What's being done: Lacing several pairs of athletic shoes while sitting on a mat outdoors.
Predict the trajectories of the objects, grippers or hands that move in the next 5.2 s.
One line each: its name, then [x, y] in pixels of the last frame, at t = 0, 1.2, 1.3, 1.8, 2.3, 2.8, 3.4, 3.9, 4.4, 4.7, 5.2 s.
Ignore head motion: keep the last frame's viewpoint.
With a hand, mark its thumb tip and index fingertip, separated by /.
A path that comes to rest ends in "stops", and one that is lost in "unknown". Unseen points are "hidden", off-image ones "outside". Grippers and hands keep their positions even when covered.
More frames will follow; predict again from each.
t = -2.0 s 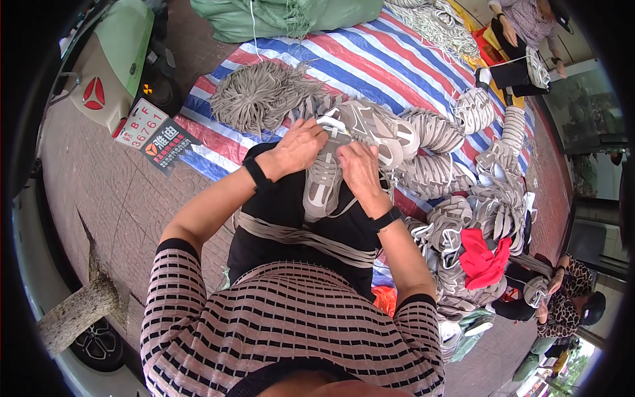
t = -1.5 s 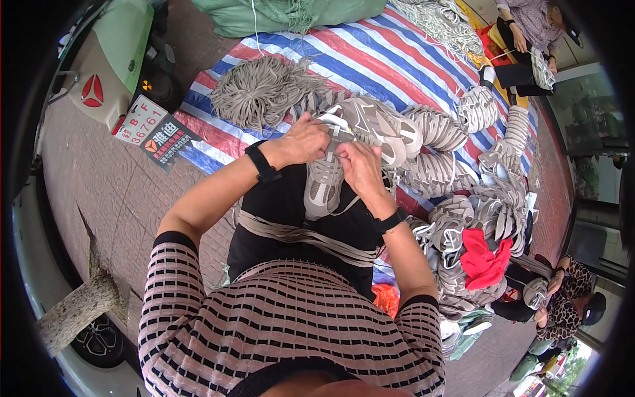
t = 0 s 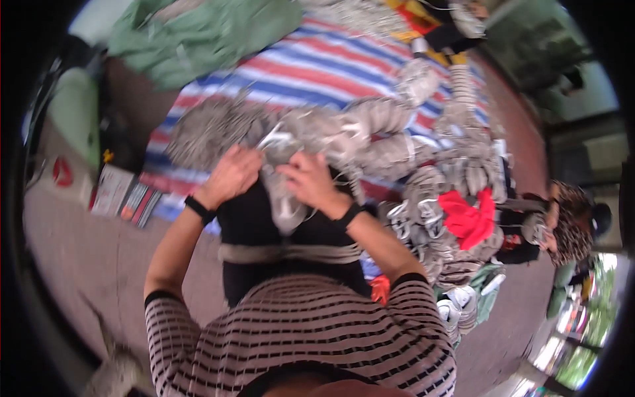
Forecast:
flat grey shoelace: [280, 181] [279, 182] [288, 206] [276, 179] [280, 183] [279, 182] [277, 183] [280, 175] [277, 176] [276, 177] [284, 179]
left hand: [248, 174]/[251, 166] [221, 188]/[220, 168] [273, 201]/[286, 181] [281, 244]/[294, 230] [267, 183]/[277, 166] [268, 186]/[273, 178] [267, 172]/[265, 171] [253, 174]/[246, 176] [115, 229]/[114, 222] [126, 250]/[129, 241] [253, 173]/[254, 170]
right hand: [287, 183]/[281, 174] [330, 280]/[333, 279] [332, 282]/[331, 281] [302, 173]/[299, 167] [294, 176]/[293, 171] [291, 173]/[289, 169] [286, 178]/[285, 164] [342, 152]/[331, 155] [453, 186]/[445, 181] [455, 199]/[449, 193] [307, 148]/[302, 147]

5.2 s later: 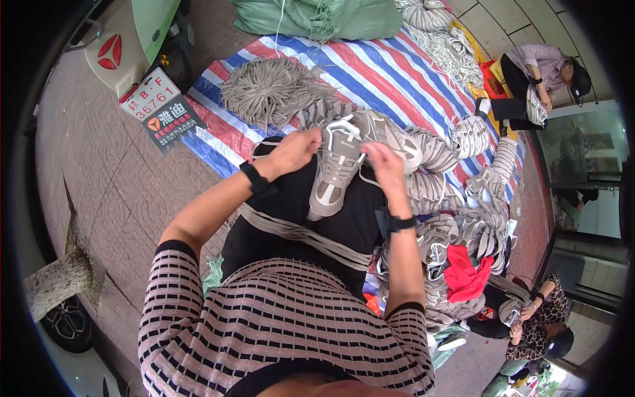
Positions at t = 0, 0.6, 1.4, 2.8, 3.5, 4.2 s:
left hand: [311, 145]/[314, 143] [317, 154]/[317, 152] [316, 155]/[309, 153] [316, 157]/[318, 145] [317, 154]/[311, 148] [348, 149]/[348, 146]
right hand: [373, 149]/[369, 147] [335, 152]/[329, 147] [324, 154]/[324, 148] [472, 176]/[470, 175] [468, 171]/[466, 168] [389, 172]/[387, 159]

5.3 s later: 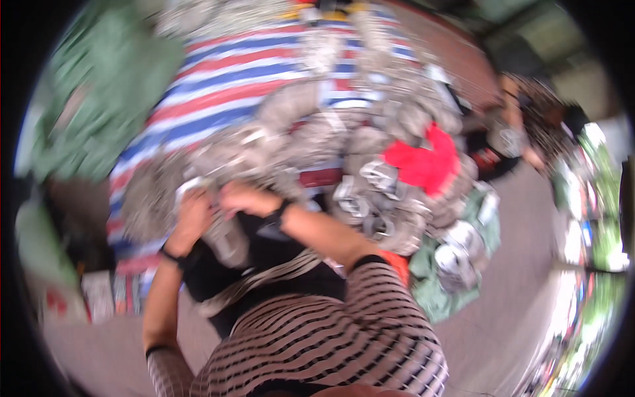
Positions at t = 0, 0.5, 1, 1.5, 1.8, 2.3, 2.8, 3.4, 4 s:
grey and white sneaker: [218, 228] [220, 221] [227, 218] stops
flat grey shoelace: [216, 222] [219, 216] [215, 210] [211, 211] [194, 221] [213, 220] [212, 221] [216, 218] [217, 220]
left hand: [216, 209]/[211, 201] [209, 203]/[208, 198] [78, 242]/[76, 248] [73, 259]/[76, 256] [75, 245]/[77, 237] [200, 223]/[196, 226] [135, 202]/[137, 195] [205, 222]/[204, 215] [205, 225]/[202, 215]
right hand: [223, 215]/[226, 208] [217, 204]/[225, 200] [243, 188]/[242, 182] [223, 201]/[219, 200] [211, 210]/[205, 207] [211, 209]/[207, 207] [214, 208]/[213, 206] stops

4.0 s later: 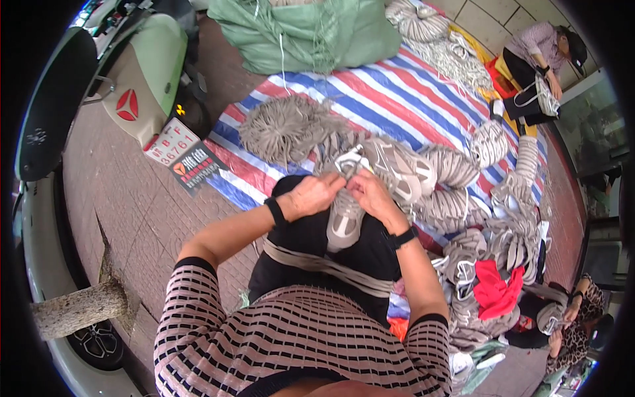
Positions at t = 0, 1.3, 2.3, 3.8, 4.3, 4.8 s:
grey and white sneaker: [346, 204] [349, 205] [345, 199] [343, 207] [331, 206] [330, 201]
flat grey shoelace: [345, 198] [351, 199] [354, 196] [342, 201] [329, 200] [329, 197]
left hand: [332, 193]/[339, 185] [342, 177]/[346, 170] [229, 145]/[233, 134] [325, 185]/[324, 181] [312, 183]/[313, 174] [312, 190]/[313, 184]
right hand: [353, 191]/[351, 188] [380, 165]/[372, 164] [465, 221]/[460, 219] [347, 179]/[344, 175] [327, 183]/[323, 178] [324, 178]/[325, 175]

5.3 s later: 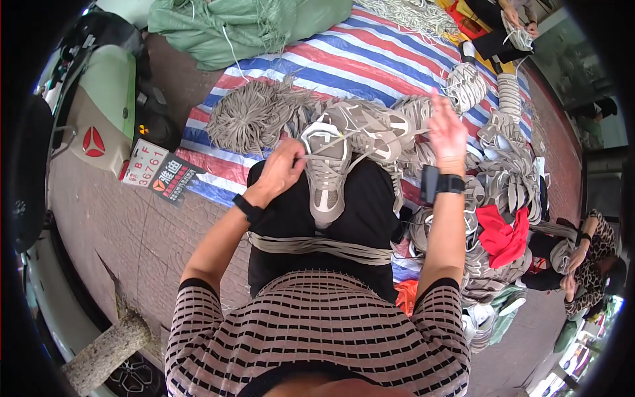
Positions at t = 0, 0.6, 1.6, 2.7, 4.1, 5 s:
flat grey shoelace: [328, 164] [331, 171] [330, 174] [315, 161] [319, 166] [349, 170]
left hand: [302, 160]/[299, 155] [334, 155]/[334, 152] [336, 159]/[339, 154] [193, 105]/[197, 106] [295, 127]/[299, 121] [325, 135]/[323, 131]
right hand: [442, 106]/[437, 101] [359, 164]/[352, 159] [352, 157]/[350, 152] [356, 137]/[363, 149] [333, 158]/[335, 156] [438, 191]/[424, 192]

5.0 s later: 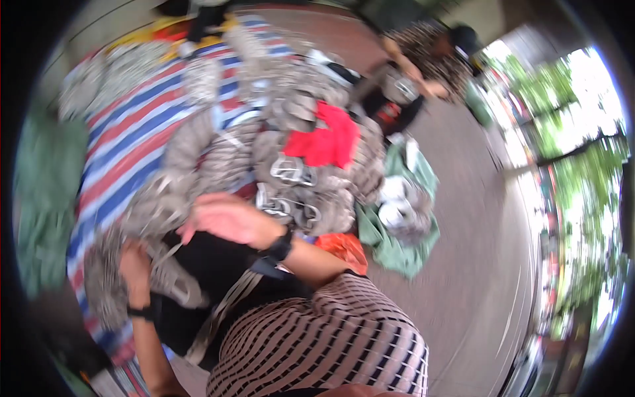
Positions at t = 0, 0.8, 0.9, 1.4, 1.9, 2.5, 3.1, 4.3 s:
left hand: [141, 248]/[138, 246] [130, 315]/[132, 312] [136, 301]/[140, 301] [145, 278]/[145, 277] [147, 274]/[147, 279] [163, 296]/[149, 291] [139, 261]/[133, 256] [155, 255]/[151, 249]
right hand: [201, 212]/[195, 226] [171, 187]/[166, 189] [150, 223]/[149, 225] [151, 263]/[145, 263] [152, 262]/[143, 263] [138, 245]/[137, 246] [165, 224]/[157, 226] [169, 245]/[169, 246]

